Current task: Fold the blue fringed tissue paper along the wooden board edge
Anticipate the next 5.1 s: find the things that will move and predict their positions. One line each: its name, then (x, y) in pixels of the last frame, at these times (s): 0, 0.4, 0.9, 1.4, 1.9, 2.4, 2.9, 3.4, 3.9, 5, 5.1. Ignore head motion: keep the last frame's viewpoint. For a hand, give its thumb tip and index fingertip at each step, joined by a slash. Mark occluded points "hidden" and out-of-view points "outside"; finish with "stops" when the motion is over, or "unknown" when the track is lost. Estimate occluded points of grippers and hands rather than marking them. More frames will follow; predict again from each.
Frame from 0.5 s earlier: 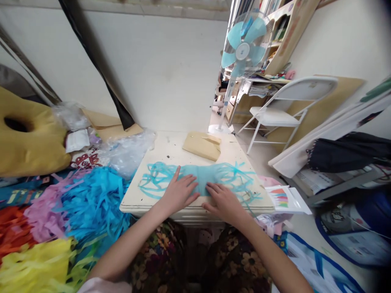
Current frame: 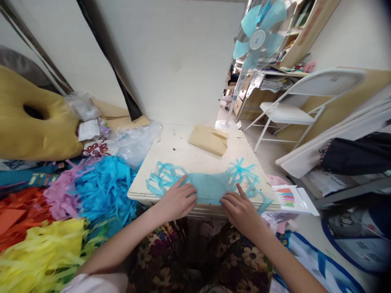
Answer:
left hand: (196, 202)/(194, 202) (197, 198)/(196, 199) (193, 177)/(192, 179) (191, 181)/(191, 184) (191, 181)/(190, 184) (190, 179)/(189, 184) (190, 179)/(190, 182) (199, 177)/(194, 178) (199, 175)/(193, 182) (198, 175)/(186, 180) (198, 175)/(186, 180)
right hand: (225, 203)/(219, 204) (226, 199)/(221, 201) (229, 180)/(229, 183) (265, 182)/(260, 181) (221, 192)/(220, 192) (223, 179)/(222, 172) (209, 182)/(206, 182) (208, 179)/(207, 181) (209, 179)/(207, 181) (221, 184)/(227, 187) (221, 184)/(228, 187)

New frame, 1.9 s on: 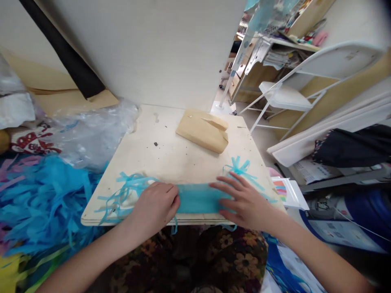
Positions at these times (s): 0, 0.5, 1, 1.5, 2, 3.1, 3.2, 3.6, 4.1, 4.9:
left hand: (178, 196)/(177, 197) (176, 193)/(176, 196) (177, 193)/(177, 194) (190, 189)/(183, 189) (190, 186)/(182, 194) (188, 182)/(172, 190) (188, 183)/(172, 190) (189, 183)/(171, 190) (187, 182)/(174, 185) (192, 199)/(189, 192)
right hand: (219, 211)/(218, 207) (224, 195)/(221, 181) (204, 195)/(200, 193) (202, 190)/(200, 191) (203, 190)/(200, 192) (218, 194)/(226, 198) (219, 194)/(227, 198) (218, 193)/(224, 194) (218, 193)/(222, 190) (220, 210)/(214, 203)

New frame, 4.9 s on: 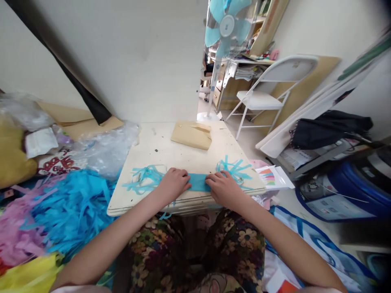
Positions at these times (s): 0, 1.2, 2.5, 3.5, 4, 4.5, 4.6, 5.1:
blue fringed tissue paper: (196, 182) (198, 180) (196, 193) (197, 188) (198, 188) (192, 184) (192, 184) (198, 186)
left hand: (190, 184)/(188, 181) (193, 182)/(194, 173) (187, 207)/(191, 201) (188, 184)/(182, 189) (188, 182)/(182, 188) (187, 180)/(191, 177) (187, 182)/(191, 178) (188, 184)/(193, 181)
right hand: (212, 188)/(207, 185) (199, 210)/(205, 185) (215, 204)/(210, 202) (213, 185)/(217, 188) (213, 184)/(217, 188) (194, 196)/(190, 181) (191, 204)/(191, 183) (203, 200)/(209, 182)

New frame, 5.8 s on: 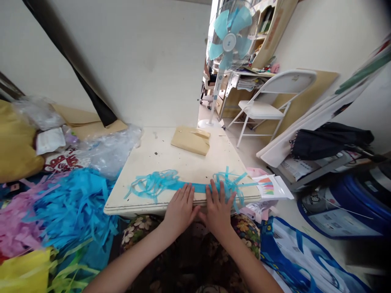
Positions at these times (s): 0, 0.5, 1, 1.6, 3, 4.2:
blue fringed tissue paper: (193, 187) (192, 196) (190, 198) (191, 196) stops
left hand: (196, 205)/(193, 187) (180, 206)/(188, 196) (180, 204)/(186, 200) (180, 197)/(180, 200) (180, 191)/(177, 197) (186, 209)/(184, 196)
right hand: (201, 205)/(205, 186) (202, 205)/(203, 194) (197, 204)/(192, 200) (207, 194)/(209, 196) (210, 194)/(215, 195) (196, 208)/(191, 191)

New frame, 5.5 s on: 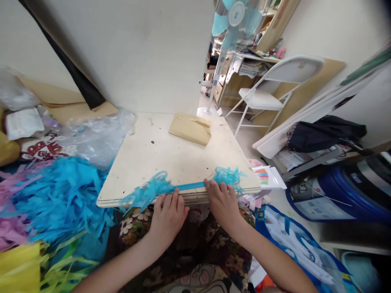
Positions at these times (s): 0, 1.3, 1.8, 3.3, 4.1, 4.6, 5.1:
left hand: (185, 202)/(181, 195) (181, 189)/(181, 192) (181, 188)/(181, 191) (182, 183)/(176, 189) (181, 181)/(176, 185) (181, 180)/(183, 184) (182, 197)/(188, 187)
right hand: (213, 194)/(206, 180) (189, 190)/(190, 191) (195, 187)/(197, 187) (205, 182)/(209, 184) (204, 182)/(203, 176) (207, 181)/(208, 180) (198, 196)/(192, 182)

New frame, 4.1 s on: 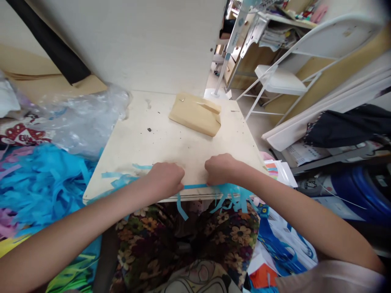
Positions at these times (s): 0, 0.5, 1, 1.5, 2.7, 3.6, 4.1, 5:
blue fringed tissue paper: (194, 186) (195, 185) (195, 187) (196, 188) outside (205, 262) (197, 244) (225, 276)
left hand: (181, 182)/(175, 185) (181, 181)/(183, 184) (182, 200)/(189, 188) (177, 200)/(188, 188) outside (208, 242)/(201, 232) (202, 225)/(196, 217) (200, 270)/(194, 261)
right hand: (208, 183)/(208, 174) (213, 182)/(213, 180) (201, 199)/(195, 183) (217, 197)/(212, 181) (220, 286)/(215, 287) (208, 237)/(207, 232) (202, 222)/(197, 219) (219, 262)/(214, 260)

